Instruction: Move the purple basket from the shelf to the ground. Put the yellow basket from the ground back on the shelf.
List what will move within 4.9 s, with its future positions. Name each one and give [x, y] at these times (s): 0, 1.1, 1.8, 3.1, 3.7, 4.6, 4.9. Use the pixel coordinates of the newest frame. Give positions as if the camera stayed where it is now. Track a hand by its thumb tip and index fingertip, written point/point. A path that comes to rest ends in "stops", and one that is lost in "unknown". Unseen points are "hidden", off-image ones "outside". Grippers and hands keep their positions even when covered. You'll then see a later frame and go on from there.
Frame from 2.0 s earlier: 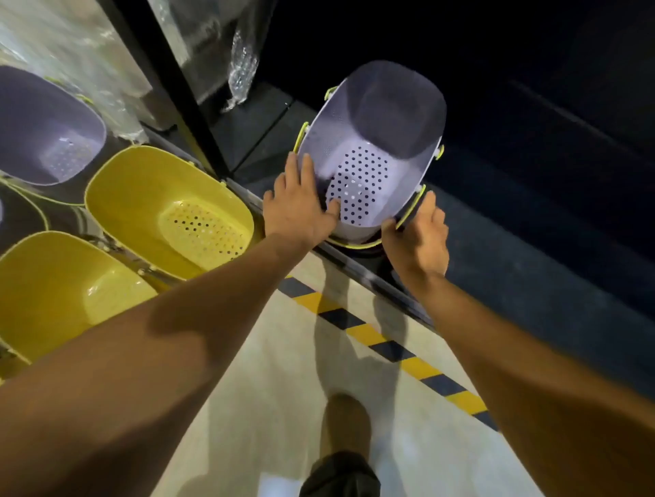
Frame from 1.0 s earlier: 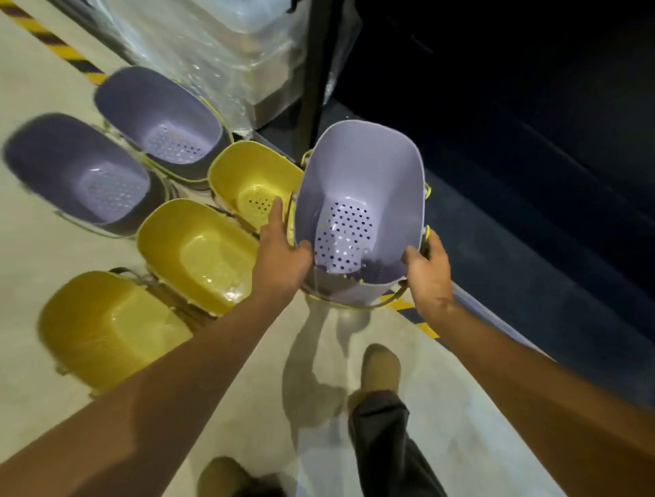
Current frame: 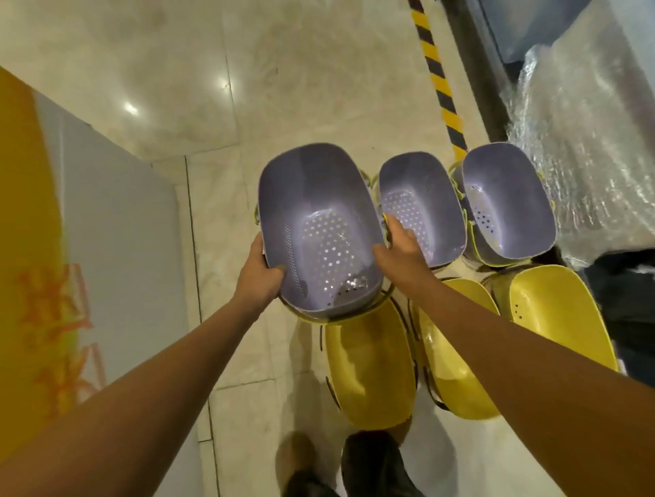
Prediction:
yellow basket with dark handles: [369, 364] [369, 364] [369, 364] [353, 373] outside outside outside
left hand: [291, 267]/[274, 229] [316, 244]/[300, 230] [356, 317]/[365, 283] [327, 399]/[315, 366] outside/[389, 447] outside outside
right hand: [373, 247]/[376, 220] [356, 248]/[365, 236] [400, 323]/[414, 317] [389, 427]/[394, 399] outside outside outside

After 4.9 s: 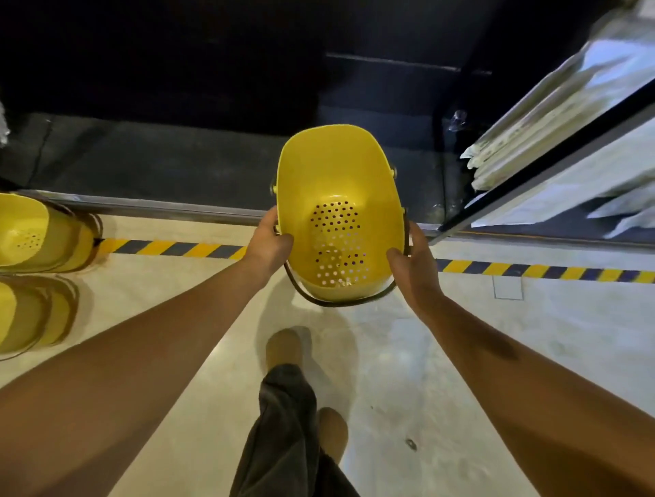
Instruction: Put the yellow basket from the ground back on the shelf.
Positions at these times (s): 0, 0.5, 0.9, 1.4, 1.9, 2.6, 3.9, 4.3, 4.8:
yellow basket with dark handles: [340, 213] [405, 172] [416, 149] [439, 141] [436, 141] stops
yellow basket with dark handles: [31, 313] [31, 313] [31, 313] [31, 313] [31, 313] [31, 313] [31, 313] [31, 313] outside
left hand: [293, 236]/[289, 209] [372, 192]/[353, 159] [387, 166]/[374, 142] [412, 156]/[398, 133] [416, 163]/[398, 143] [337, 274]/[329, 244] outside outside outside
right hand: [391, 249]/[402, 220] [441, 202]/[443, 194] [444, 175]/[446, 173] [456, 173]/[466, 165] [450, 167]/[466, 165] [365, 277]/[378, 261] outside outside [15, 297]/[11, 283]

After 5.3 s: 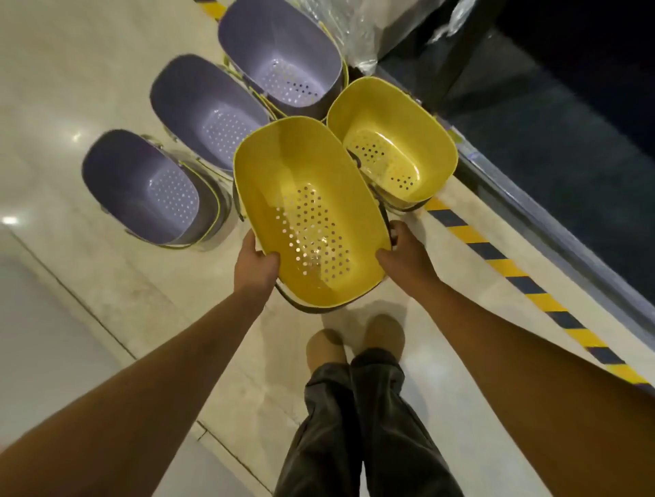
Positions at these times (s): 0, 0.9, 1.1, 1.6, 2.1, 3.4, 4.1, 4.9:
yellow basket with dark handles: [311, 212] outside outside outside outside outside stops
left hand: [284, 245]/[267, 224] outside outside outside outside outside [396, 197]/[363, 175] [383, 187]/[350, 174]
right hand: [379, 250]/[381, 229] outside outside outside outside outside [449, 187]/[464, 177] [448, 170]/[454, 161]

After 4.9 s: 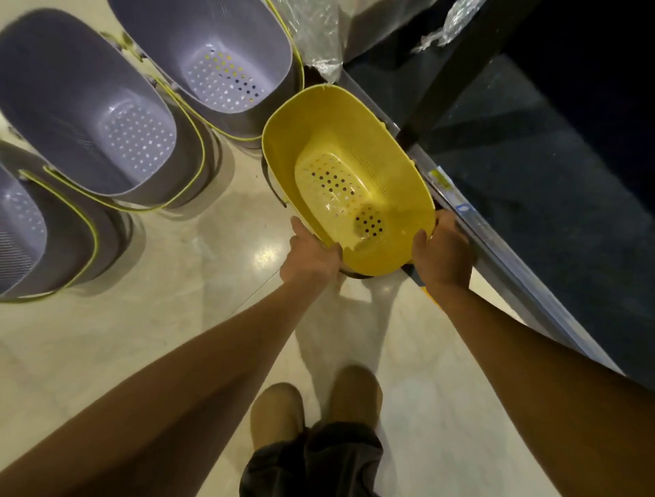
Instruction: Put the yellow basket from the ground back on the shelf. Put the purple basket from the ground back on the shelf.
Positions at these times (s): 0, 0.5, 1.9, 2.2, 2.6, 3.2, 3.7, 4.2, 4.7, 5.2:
yellow basket with dark handles: [348, 180] [331, 194] outside outside outside outside outside stops
left hand: [338, 242]/[293, 216] [302, 255]/[280, 216] outside outside outside outside outside outside unknown
right hand: [429, 229]/[437, 216] [388, 233]/[398, 195] outside outside outside outside outside outside unknown

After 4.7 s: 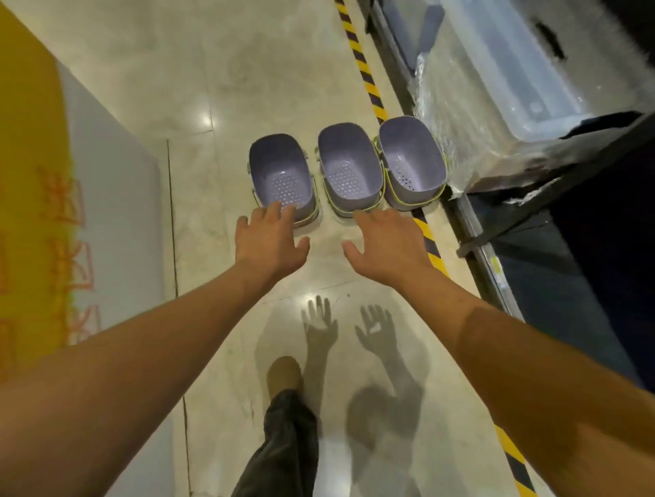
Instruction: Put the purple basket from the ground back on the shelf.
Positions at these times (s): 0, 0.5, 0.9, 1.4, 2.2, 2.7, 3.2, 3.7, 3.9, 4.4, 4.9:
purple basket with yellow handles: [281, 177] [281, 177] [281, 177] [283, 179] [264, 79] [398, 118] [580, 346] [623, 403] [632, 396] outside outside
left hand: [307, 236]/[292, 203] [253, 167]/[242, 144] [270, 164]/[261, 147] [269, 194]/[250, 187] [208, 72]/[210, 67] [331, 60]/[344, 53] [550, 291]/[567, 285] [616, 389]/[613, 373] [607, 369]/[616, 363] [626, 367]/[632, 353] [646, 378]/[635, 356]
right hand: [344, 238]/[357, 215] [283, 165]/[297, 154] [294, 161]/[304, 158] [303, 191]/[315, 184] [279, 83]/[295, 87] [421, 121]/[446, 142] outside outside outside outside outside

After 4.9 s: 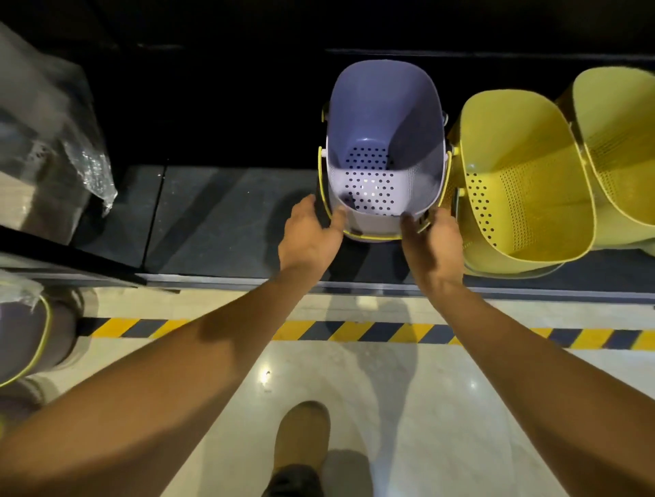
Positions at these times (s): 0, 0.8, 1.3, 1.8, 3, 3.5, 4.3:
purple basket with yellow handles: [385, 147] [382, 172] stops
purple basket with yellow handles: outside outside outside outside outside outside [195, 266]
left hand: [341, 205]/[318, 195] outside outside outside outside outside [59, 374]/[65, 317]
right hand: [405, 210]/[414, 213] outside outside outside outside outside [215, 395]/[268, 330]

